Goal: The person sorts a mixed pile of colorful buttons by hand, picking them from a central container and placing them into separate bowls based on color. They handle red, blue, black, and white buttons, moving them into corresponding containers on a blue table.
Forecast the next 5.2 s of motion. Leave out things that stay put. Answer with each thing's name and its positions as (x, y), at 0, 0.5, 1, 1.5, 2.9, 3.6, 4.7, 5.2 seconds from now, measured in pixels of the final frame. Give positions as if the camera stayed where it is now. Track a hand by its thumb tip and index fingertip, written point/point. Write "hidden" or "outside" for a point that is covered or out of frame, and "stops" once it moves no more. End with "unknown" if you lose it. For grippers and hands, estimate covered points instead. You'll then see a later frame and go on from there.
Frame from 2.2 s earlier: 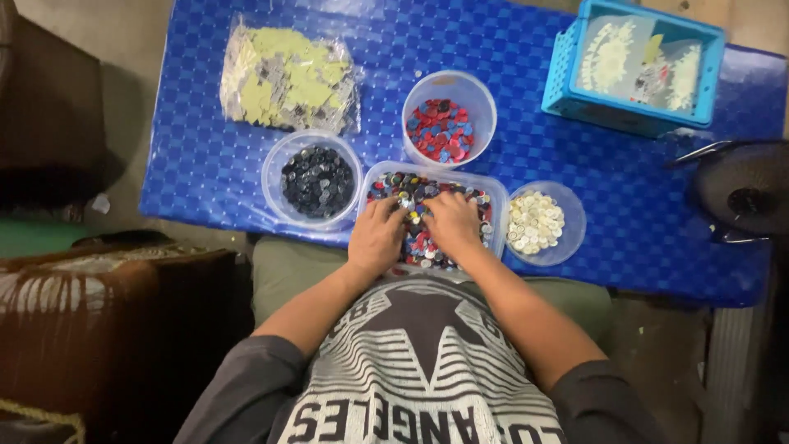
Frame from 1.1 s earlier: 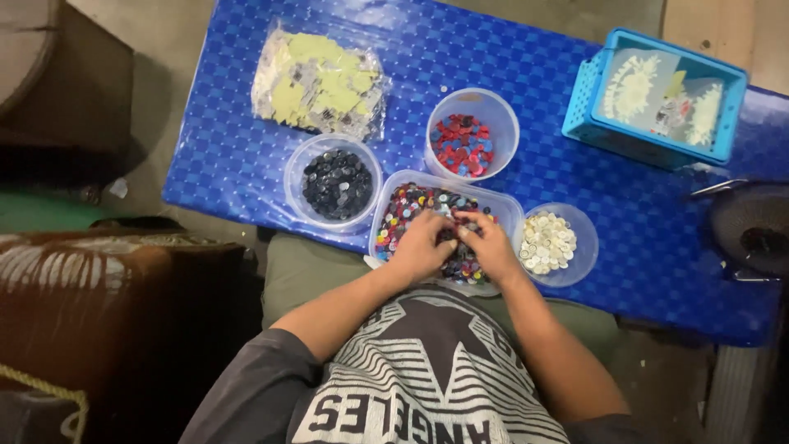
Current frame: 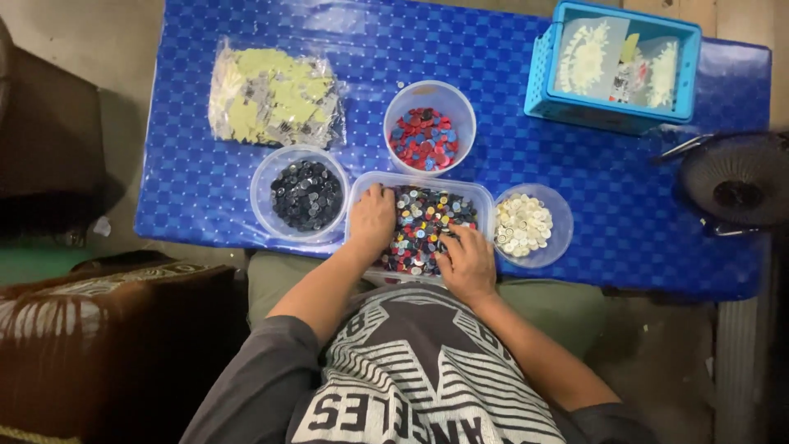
small red button: hidden hidden hidden hidden (445, 229) (444, 183) hidden hidden
black button: hidden hidden hidden hidden hidden (405, 235) (410, 236) (332, 187)
small red button: hidden hidden hidden hidden hidden hidden (417, 233) (452, 168)
left hand: (388, 201)/(386, 200) (412, 234)/(414, 227) (378, 210)/(379, 200) (402, 268)/(400, 247) (389, 223)/(385, 226) (409, 237)/(405, 234) (414, 240)/(413, 240) (342, 196)/(341, 191)
right hand: (435, 252)/(442, 238) (437, 252)/(443, 239) (439, 253)/(444, 239) (423, 243)/(421, 233) (445, 232)/(445, 228) (446, 186)/(444, 187) (415, 238)/(417, 236) (451, 167)/(452, 176)

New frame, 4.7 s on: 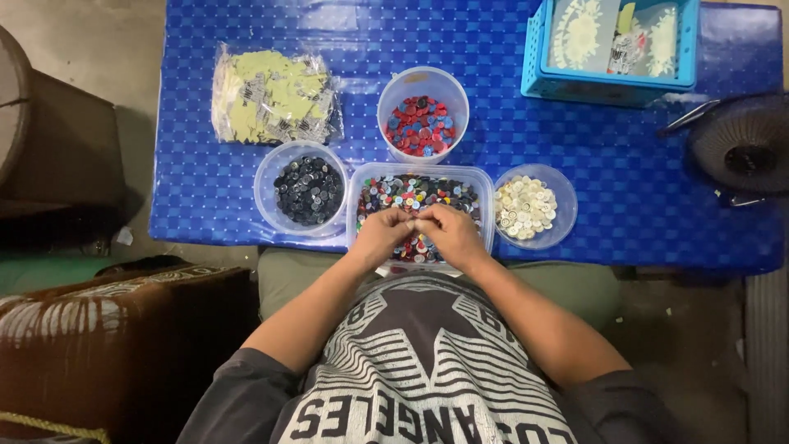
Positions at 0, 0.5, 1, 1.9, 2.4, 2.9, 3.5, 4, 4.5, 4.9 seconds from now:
black button: (411, 221) (330, 177) hidden hidden hidden hidden hidden hidden hidden hidden
small red button: (417, 217) (445, 147) hidden hidden hidden hidden hidden hidden hidden hidden
black button: hidden hidden hidden (394, 216) (394, 215) (382, 212) (317, 183) hidden hidden hidden
left hand: (415, 225)/(415, 225) (340, 185)/(339, 180) (365, 210)/(361, 204) (391, 217)/(397, 211) (387, 225)/(390, 208) (382, 219)/(381, 203) (325, 188)/(321, 175) (391, 226)/(391, 223) (387, 214)/(393, 208) (402, 230)/(405, 213)
right hand: (415, 222)/(417, 220) (443, 146)/(446, 156) (450, 197)/(449, 189) (441, 227)/(442, 217) (428, 224)/(428, 217) (415, 203)/(421, 205) (454, 164)/(455, 156) (440, 222)/(443, 214) (440, 223)/(442, 214) (426, 230)/(424, 220)

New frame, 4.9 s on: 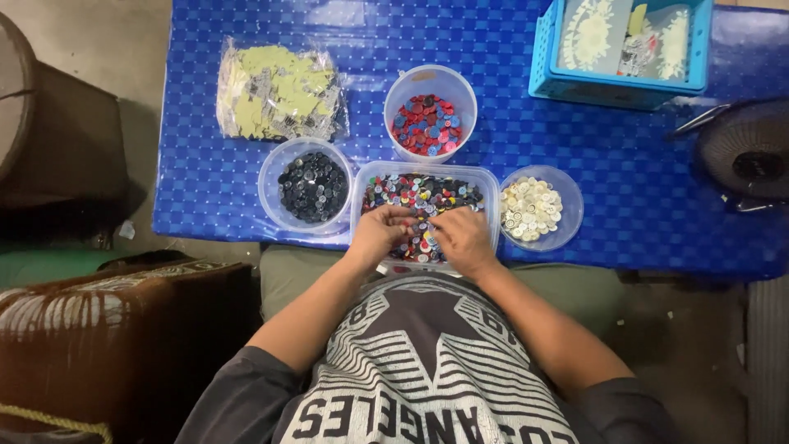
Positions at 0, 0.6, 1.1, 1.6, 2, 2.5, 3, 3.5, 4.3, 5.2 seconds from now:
left hand: (407, 230)/(410, 213) (398, 216)/(399, 215) (396, 233)/(396, 217) (397, 227)/(391, 222) (395, 228)/(391, 221) (397, 231)/(393, 220) (397, 225)/(390, 225) (395, 224)/(392, 224) (397, 219)/(394, 213) (397, 223)/(392, 223)
right hand: (431, 231)/(429, 221) (455, 216)/(455, 213) (447, 223)/(450, 219) (453, 218)/(452, 214) (455, 220)/(455, 211) (452, 161)/(453, 153) (449, 223)/(449, 215) (451, 221)/(451, 213) (434, 115)/(437, 108) (436, 110)/(436, 102)

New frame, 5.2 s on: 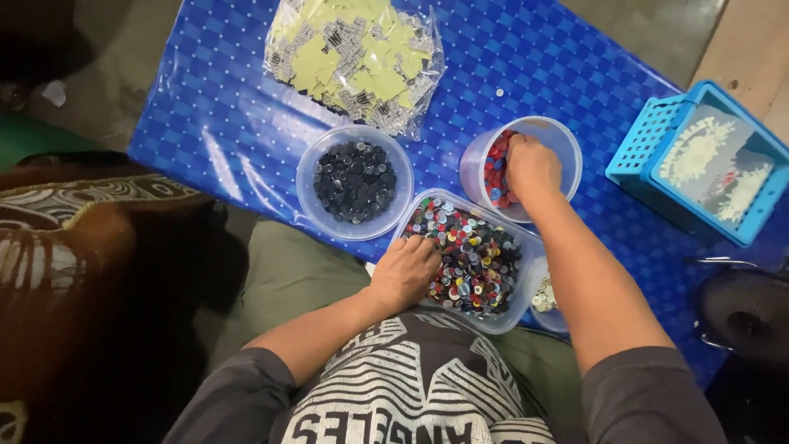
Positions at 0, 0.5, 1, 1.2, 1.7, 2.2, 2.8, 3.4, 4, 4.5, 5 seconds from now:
blue button: hidden hidden hidden (520, 154) (554, 163) (511, 167) hidden hidden hidden hidden hidden
left hand: (437, 265)/(430, 261) (440, 266)/(431, 264) (441, 261)/(431, 261) (442, 264)/(432, 261) (441, 270)/(433, 264) (440, 270)/(432, 265) (435, 269)/(436, 262) (453, 278)/(463, 258) (459, 306)/(458, 292) (448, 269)/(449, 264) (462, 271)/(461, 269)
right hand: (518, 157)/(520, 146) (526, 145)/(528, 143) (515, 150)/(518, 144) (525, 162)/(532, 157) (549, 173)/(561, 174) (520, 181)/(525, 145) (486, 276)/(492, 264) (487, 281)/(490, 272) (492, 277)/(490, 264) (477, 284)/(479, 280) (489, 277)/(490, 276)

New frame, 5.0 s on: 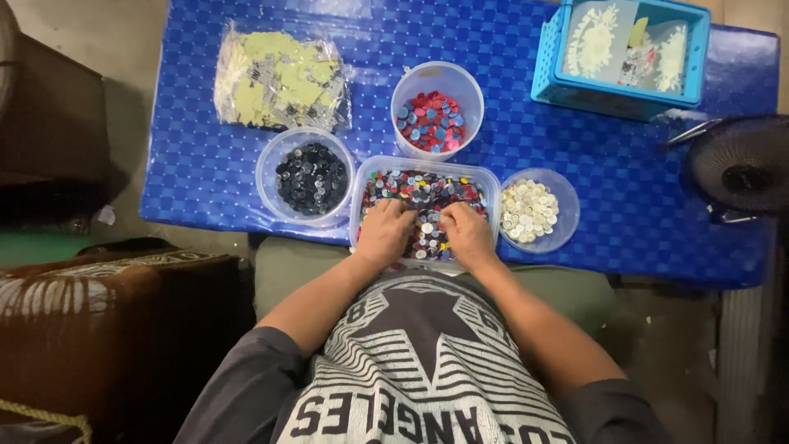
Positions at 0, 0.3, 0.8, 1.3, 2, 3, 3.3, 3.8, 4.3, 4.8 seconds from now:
left hand: (414, 220)/(413, 219) (412, 221)/(413, 218) (406, 221)/(408, 213) (413, 222)/(414, 217) (412, 214)/(406, 219) (409, 184)/(408, 175) (395, 205)/(393, 197) (405, 194)/(396, 193) (396, 214)/(390, 213) (395, 212)/(397, 205)
right hand: (442, 219)/(443, 218) (432, 230)/(433, 227) (426, 217)/(430, 213) (509, 201)/(513, 205) (454, 217)/(457, 210) (456, 216)/(456, 214) (454, 218)/(454, 214) (451, 217)/(453, 207) (451, 210)/(450, 206) (445, 213)/(449, 210)

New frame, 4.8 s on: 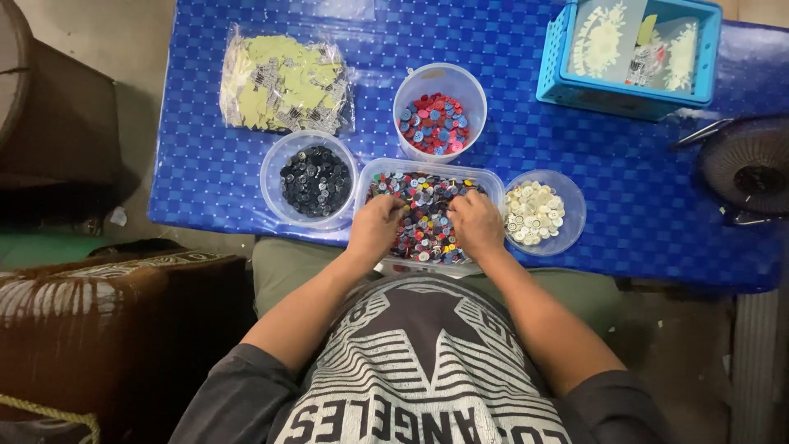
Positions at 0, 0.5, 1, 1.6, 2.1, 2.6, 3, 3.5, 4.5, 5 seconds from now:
dark olive button: (403, 207) (408, 205) (408, 192) (403, 198) (396, 192) hidden hidden hidden hidden hidden
dark gray button: hidden (460, 220) (452, 225) (446, 228) (447, 229) (448, 228) (386, 181) hidden hidden hidden
small red button: hidden hidden hidden hidden hidden hidden hidden hidden (453, 218) (453, 140)
left hand: (400, 214)/(402, 207) (400, 211)/(402, 205) (405, 199)/(407, 189) (399, 201)/(402, 192) (396, 190)/(398, 191) (414, 173)/(411, 159) (399, 238)/(397, 237) (402, 223)/(399, 220) (423, 225)/(421, 217) (408, 230)/(404, 226)
right hand: (451, 215)/(454, 211) (461, 220)/(468, 217) (454, 229)/(451, 219) (452, 234)/(444, 221) (451, 233)/(445, 222) (451, 235)/(448, 223) (392, 204)/(388, 173) (449, 231)/(455, 227) (455, 218)/(452, 214) (463, 140)/(456, 138)

